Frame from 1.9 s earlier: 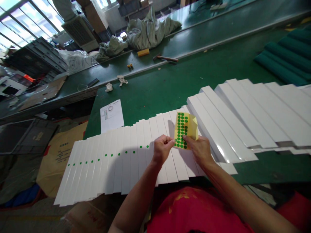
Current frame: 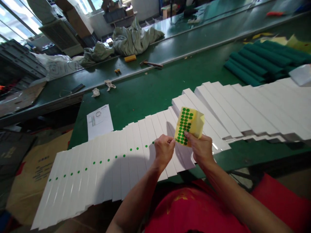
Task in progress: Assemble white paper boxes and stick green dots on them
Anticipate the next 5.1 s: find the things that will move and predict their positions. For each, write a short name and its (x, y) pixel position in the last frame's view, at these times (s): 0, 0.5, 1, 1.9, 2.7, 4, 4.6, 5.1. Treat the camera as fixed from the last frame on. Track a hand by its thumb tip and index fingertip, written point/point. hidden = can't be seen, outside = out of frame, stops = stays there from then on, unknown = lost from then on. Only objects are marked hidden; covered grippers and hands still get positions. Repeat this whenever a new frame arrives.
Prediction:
yellow sheet of green dot stickers: (189, 127) (205, 117) (210, 114) (211, 115) (216, 118) (212, 141) (215, 138) (212, 133)
green dot sticker: (174, 139) (183, 134) (165, 129) (173, 137) (187, 130) stops
left hand: (173, 141)/(175, 142) (179, 135)/(178, 137) (164, 130)/(163, 133) (168, 139)/(165, 138) (212, 129)/(201, 123) (210, 134)/(206, 125) (202, 137)/(192, 125) (190, 122)/(185, 116)
right hand: (184, 133)/(186, 132) (201, 124)/(201, 122) (206, 121)/(207, 120) (209, 122)/(208, 122) (212, 127)/(209, 125) (222, 124)/(218, 129) (222, 123)/(218, 127) (220, 122)/(215, 125)

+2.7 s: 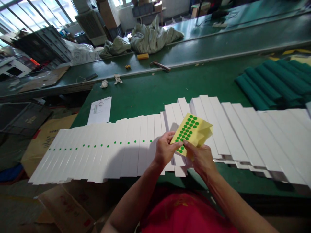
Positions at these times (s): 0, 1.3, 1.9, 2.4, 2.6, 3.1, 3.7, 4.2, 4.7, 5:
yellow sheet of green dot stickers: (191, 134) (177, 154) (181, 153) (179, 147) (178, 145) (176, 144) (175, 146) (178, 151) (180, 155) (182, 156)
left hand: (182, 143)/(178, 134) (178, 147)/(179, 138) (169, 147)/(169, 134) (163, 131)/(163, 124) (171, 136)/(167, 125) (169, 135)/(168, 134) (169, 137)/(166, 138) (180, 137)/(182, 134) (184, 136)/(187, 134) (186, 136)/(188, 137)
right hand: (184, 141)/(185, 138) (189, 141)/(187, 144) (190, 140)/(189, 142) (187, 138)/(186, 140) (185, 136)/(184, 139) (184, 135)/(182, 134) (183, 134)/(182, 138) (184, 136)/(182, 139) (187, 138)/(188, 147) (189, 139)/(193, 150)

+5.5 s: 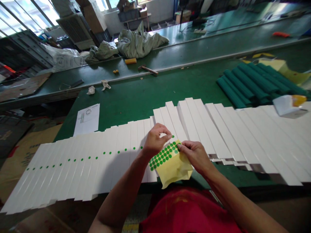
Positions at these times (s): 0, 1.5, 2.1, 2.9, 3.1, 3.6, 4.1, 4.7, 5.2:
yellow sheet of green dot stickers: (172, 164) (184, 163) (180, 162) (182, 158) (181, 158) (185, 158) (187, 160) (190, 160) (194, 156)
green dot sticker: (173, 137) hidden hidden hidden hidden hidden hidden hidden (165, 134)
green dot sticker: hidden (180, 143) (173, 133) hidden hidden hidden hidden hidden hidden
green dot sticker: hidden hidden hidden hidden hidden (184, 139) (181, 129) (179, 127) (180, 127)
left hand: (170, 135)/(170, 137) (180, 142)/(179, 145) (170, 133)/(171, 133) (178, 139)/(179, 139) (178, 140)/(180, 140) (183, 138)/(182, 144) (177, 129)/(179, 130) (176, 126)/(177, 127) (190, 146)/(188, 141)
right hand: (177, 145)/(182, 154) (184, 145)/(189, 153) (185, 143)/(189, 151) (187, 140)/(190, 149) (186, 141)/(190, 149) (190, 140)/(191, 148) (194, 142)/(197, 150) (196, 142)/(201, 151) (200, 139)/(201, 145)

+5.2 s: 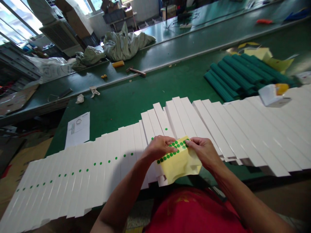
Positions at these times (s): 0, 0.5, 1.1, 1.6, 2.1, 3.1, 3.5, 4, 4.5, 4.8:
yellow sheet of green dot stickers: (180, 159) (182, 139) (190, 136) (189, 136) (191, 136) (208, 134) (205, 134) (205, 133) (211, 132) (211, 131)
green dot sticker: hidden hidden hidden hidden hidden hidden hidden (190, 130) (181, 124) (180, 124)
left hand: (176, 149)/(175, 143) (174, 132)/(169, 126) (182, 133)/(180, 129) (177, 130)/(178, 129) (178, 130)/(182, 132) (178, 124)/(176, 121) (191, 129)/(192, 129) (193, 127)/(194, 129) (183, 121)/(185, 123) (183, 121)/(184, 122)
right hand: (184, 141)/(186, 147) (200, 140)/(185, 136) (185, 140)/(186, 137) (185, 140)/(186, 141) (187, 140)/(187, 140) (203, 136)/(204, 137) (201, 136)/(202, 136) (201, 135)/(202, 135) (207, 134)/(207, 135) (206, 133)/(207, 134)

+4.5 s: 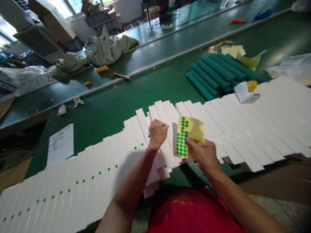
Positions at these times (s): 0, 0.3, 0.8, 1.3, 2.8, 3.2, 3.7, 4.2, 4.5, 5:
yellow sheet of green dot stickers: (190, 136) (189, 135) (189, 133) (189, 133) (196, 125) (175, 132) (118, 171) (100, 165) (109, 158) (134, 150)
green dot sticker: (168, 126) (167, 126) (88, 173) stops
green dot sticker: hidden hidden hidden (179, 133) (96, 170) stops
bunch of flat white paper boxes: (154, 140) (154, 140) (154, 140) (154, 140) (154, 140) (150, 142) (104, 174) (75, 188) stops
left hand: (165, 126)/(167, 128) (165, 126)/(166, 126) (176, 132)/(176, 131) (176, 132)/(177, 134) (136, 137)/(130, 134) (135, 157)/(122, 146) (79, 193)/(73, 181) (50, 198)/(51, 192) (102, 174)/(97, 162) (124, 164)/(115, 147)
right hand: (185, 139)/(187, 139) (185, 138)/(187, 138) (185, 136)/(186, 135) (186, 136)/(187, 135) (193, 131)/(193, 122) (171, 139)/(172, 126) (116, 177)/(116, 167) (94, 173)/(101, 164) (99, 168)/(108, 157) (122, 163)/(132, 147)

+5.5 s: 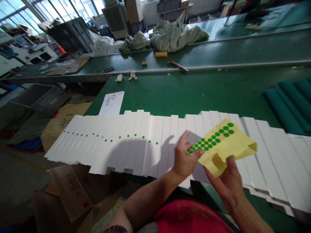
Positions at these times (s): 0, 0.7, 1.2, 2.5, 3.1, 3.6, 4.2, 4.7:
yellow sheet of green dot stickers: (223, 146) (230, 146) (222, 146) (222, 144) (239, 150) (290, 164) outside outside
green dot sticker: hidden (202, 148) (199, 146) hidden (164, 141) hidden hidden hidden
left hand: (205, 152)/(190, 133) (203, 150)/(199, 140) (197, 144)/(200, 146) (164, 137)/(163, 130) (175, 118)/(177, 118) (206, 116)/(203, 113) (236, 114)/(229, 113) (250, 118)/(239, 119)
right hand: (222, 151)/(214, 147) (211, 151)/(214, 148) (207, 151)/(208, 150) (209, 149)/(213, 147) (223, 153)/(226, 152) (264, 164)/(266, 163) outside outside

